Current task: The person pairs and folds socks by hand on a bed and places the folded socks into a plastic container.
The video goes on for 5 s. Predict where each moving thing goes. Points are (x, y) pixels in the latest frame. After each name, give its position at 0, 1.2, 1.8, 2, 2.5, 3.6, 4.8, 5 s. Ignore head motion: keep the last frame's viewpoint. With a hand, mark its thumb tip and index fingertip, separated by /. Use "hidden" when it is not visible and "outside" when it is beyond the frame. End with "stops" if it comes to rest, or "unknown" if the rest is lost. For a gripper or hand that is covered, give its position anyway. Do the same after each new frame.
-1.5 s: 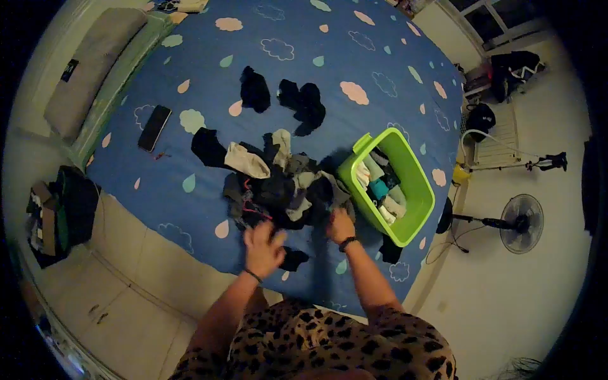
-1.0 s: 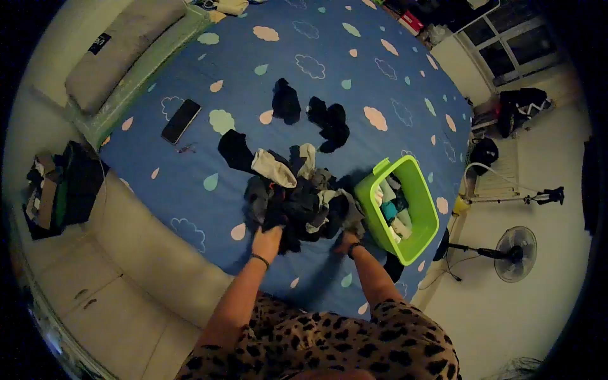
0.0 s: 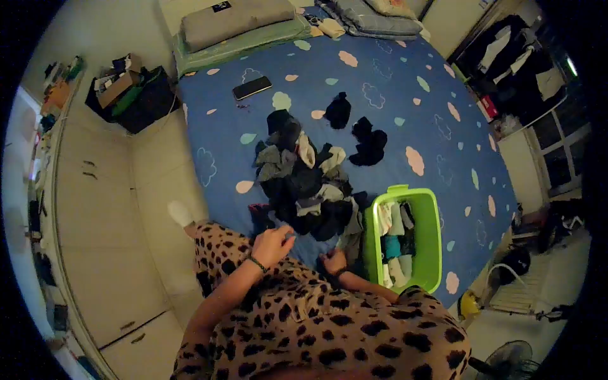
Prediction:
dark sock with red trim: (260, 217) (269, 212) (254, 222) (256, 225) (242, 224) (235, 225) (256, 196) (259, 203)
dark gray sock: (304, 180) (300, 180) (285, 188) (288, 183) (288, 188) (285, 187) hidden hidden
left hand: (293, 238)/(290, 233) (267, 191)/(269, 191) (238, 203)/(238, 204) (244, 211)/(243, 209) (183, 253)/(189, 252) (256, 224)/(254, 216) (255, 206)/(250, 206) (252, 208)/(250, 205)
right hand: (317, 255)/(329, 256) (305, 171)/(300, 170) (291, 175)/(289, 174) (292, 173)/(289, 174) (294, 177)/(291, 178) (291, 176)/(290, 175) (255, 191)/(249, 190) (258, 190)/(252, 194)

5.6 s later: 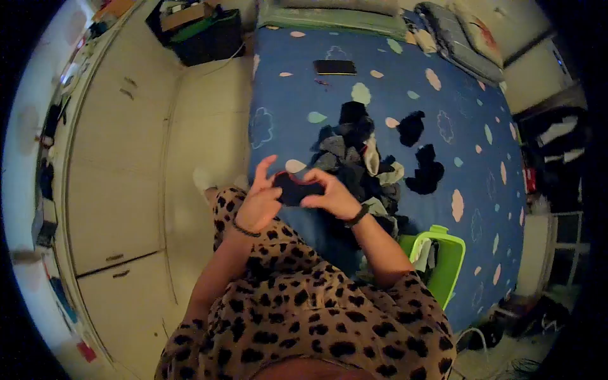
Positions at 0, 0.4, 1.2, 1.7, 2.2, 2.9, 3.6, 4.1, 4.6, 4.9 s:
dark sock with red trim: (296, 190) (289, 204) (300, 208) (292, 199) (265, 203) (255, 221) (250, 226) (245, 218) (252, 241) (247, 240)
left hand: (279, 189)/(278, 159) (276, 197)/(276, 186) (284, 196)/(299, 192) (272, 194)/(290, 184) (240, 213)/(239, 196) (238, 233)/(232, 222) (221, 237)/(214, 234) (225, 230)/(217, 234) (251, 263)/(248, 260) (243, 256)/(238, 252)
right hand: (303, 197)/(302, 184) (294, 198)/(299, 195) (303, 197)/(294, 188) (316, 181)/(314, 180) (301, 186)/(300, 191) (278, 197)/(277, 202) (280, 196)/(280, 199) (283, 194)/(284, 193) (281, 213)/(281, 212) (276, 226)/(279, 224)

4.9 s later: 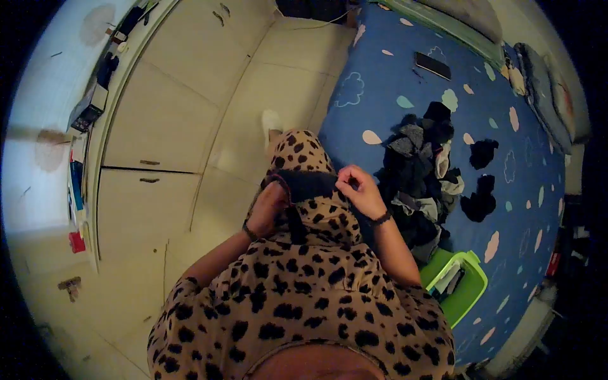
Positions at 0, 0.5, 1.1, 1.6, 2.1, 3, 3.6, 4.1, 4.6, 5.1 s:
dark sock with red trim: (306, 184) (303, 175) (309, 172) (313, 171) (300, 163) (314, 168) (333, 193) stops
dark sock with red trim: (439, 133) (439, 133) (439, 133) (439, 133) (439, 133) (442, 131) (393, 117) (340, 152) (341, 160) (342, 152)
left hand: (290, 201)/(287, 195) (275, 169)/(278, 153) (287, 161)/(274, 137) (315, 196)/(315, 186) (323, 189)/(329, 182) (325, 211)/(347, 204) (361, 131)/(361, 91) (345, 161)/(346, 143) (325, 149)/(331, 145) (326, 153)/(326, 146)
right hand: (339, 184)/(342, 183) (344, 199)/(344, 189) (336, 174)/(340, 178) (340, 171)/(342, 176) (337, 191)/(345, 189) (447, 140)/(448, 141) (427, 110)/(415, 99) (353, 167)/(355, 151) (375, 148)/(363, 146) (352, 169)/(354, 146)

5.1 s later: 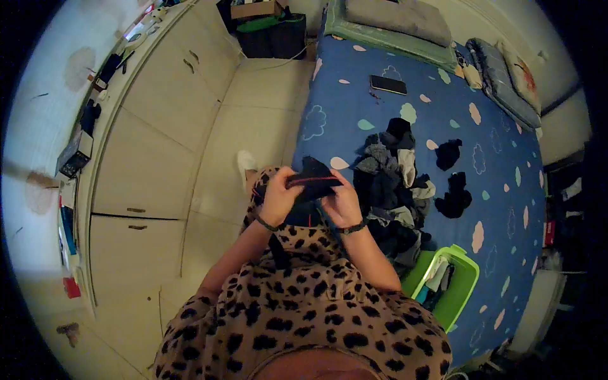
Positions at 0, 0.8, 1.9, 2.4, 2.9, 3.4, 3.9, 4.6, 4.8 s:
dark sock with red trim: (313, 180) (321, 184) (329, 183) (328, 187) (329, 190) (314, 190) (331, 185) (324, 178) (305, 208)
left hand: (296, 183)/(295, 177) (298, 172)/(327, 169) (311, 203)/(312, 183) (301, 205)/(302, 193) (329, 185)/(326, 178) (286, 160)/(294, 174) (328, 207)/(328, 197) (289, 182)/(298, 176) (273, 197)/(277, 200)
right hand: (321, 193)/(320, 172) (343, 171)/(333, 166) (363, 161)/(360, 166) (365, 158)/(362, 162) (334, 167)/(336, 168) (334, 175)/(330, 177) (346, 160)/(342, 158) (370, 180)/(364, 163) (340, 206)/(335, 197)

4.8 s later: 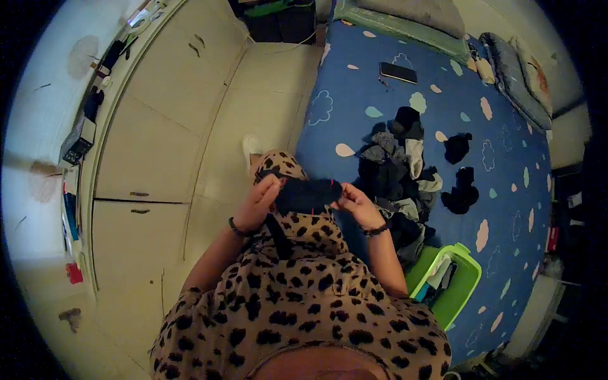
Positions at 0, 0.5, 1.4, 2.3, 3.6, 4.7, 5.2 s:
dark sock with red trim: (312, 207) (312, 207) (312, 207) (312, 207) (286, 199) (292, 200) (276, 187)
dark sock with red trim: (307, 195) (298, 196) (297, 198) (281, 187) (285, 190) (292, 193) (275, 182)
left hand: (274, 183)/(278, 186) (286, 193)/(285, 175) (281, 214)/(271, 184) (249, 166)/(257, 166) (255, 183)/(258, 177) (289, 209)/(288, 200) (300, 207)/(303, 197)
right hand: (344, 195)/(339, 185) (309, 196)/(309, 184) (321, 178)/(322, 181) (307, 179)/(309, 167) (311, 209)/(312, 205) (312, 187)/(318, 186) (312, 206)/(319, 202)

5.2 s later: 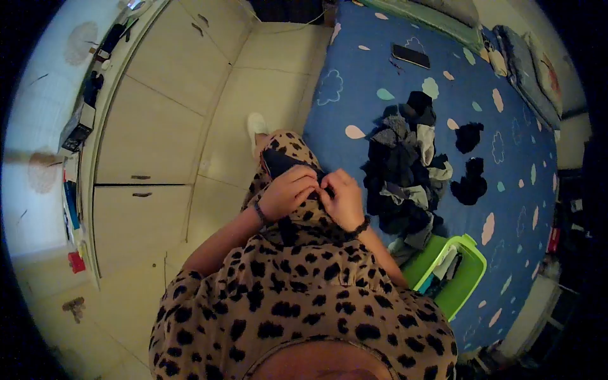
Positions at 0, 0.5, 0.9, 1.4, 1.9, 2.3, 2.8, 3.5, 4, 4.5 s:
dark sock with red trim: (284, 168) (296, 180) (304, 181) (304, 177) (301, 177) (294, 170) (290, 168) (289, 167) (293, 167) (287, 160)
dark sock with red trim: (283, 163) (296, 177) (307, 175) (305, 170) (302, 171) (295, 164) (289, 162) (288, 161) (291, 161) (285, 154)
left hand: (309, 190)/(312, 180) (312, 196)/(320, 173) (308, 189)/(316, 168) (290, 167)/(297, 149) (281, 186)/(287, 180) (296, 204)/(293, 185) (296, 195)/(295, 184) (291, 185)/(286, 172) (291, 174)/(288, 170) (290, 175)/(288, 170)
right hand: (321, 189)/(329, 185) (320, 193)/(325, 190) (325, 185)/(338, 184) (323, 172)/(325, 159) (312, 206)/(303, 198) (306, 192)/(304, 184) (302, 179)/(303, 173) (301, 163)/(303, 161) (308, 157)/(307, 151) (291, 157)/(281, 139)

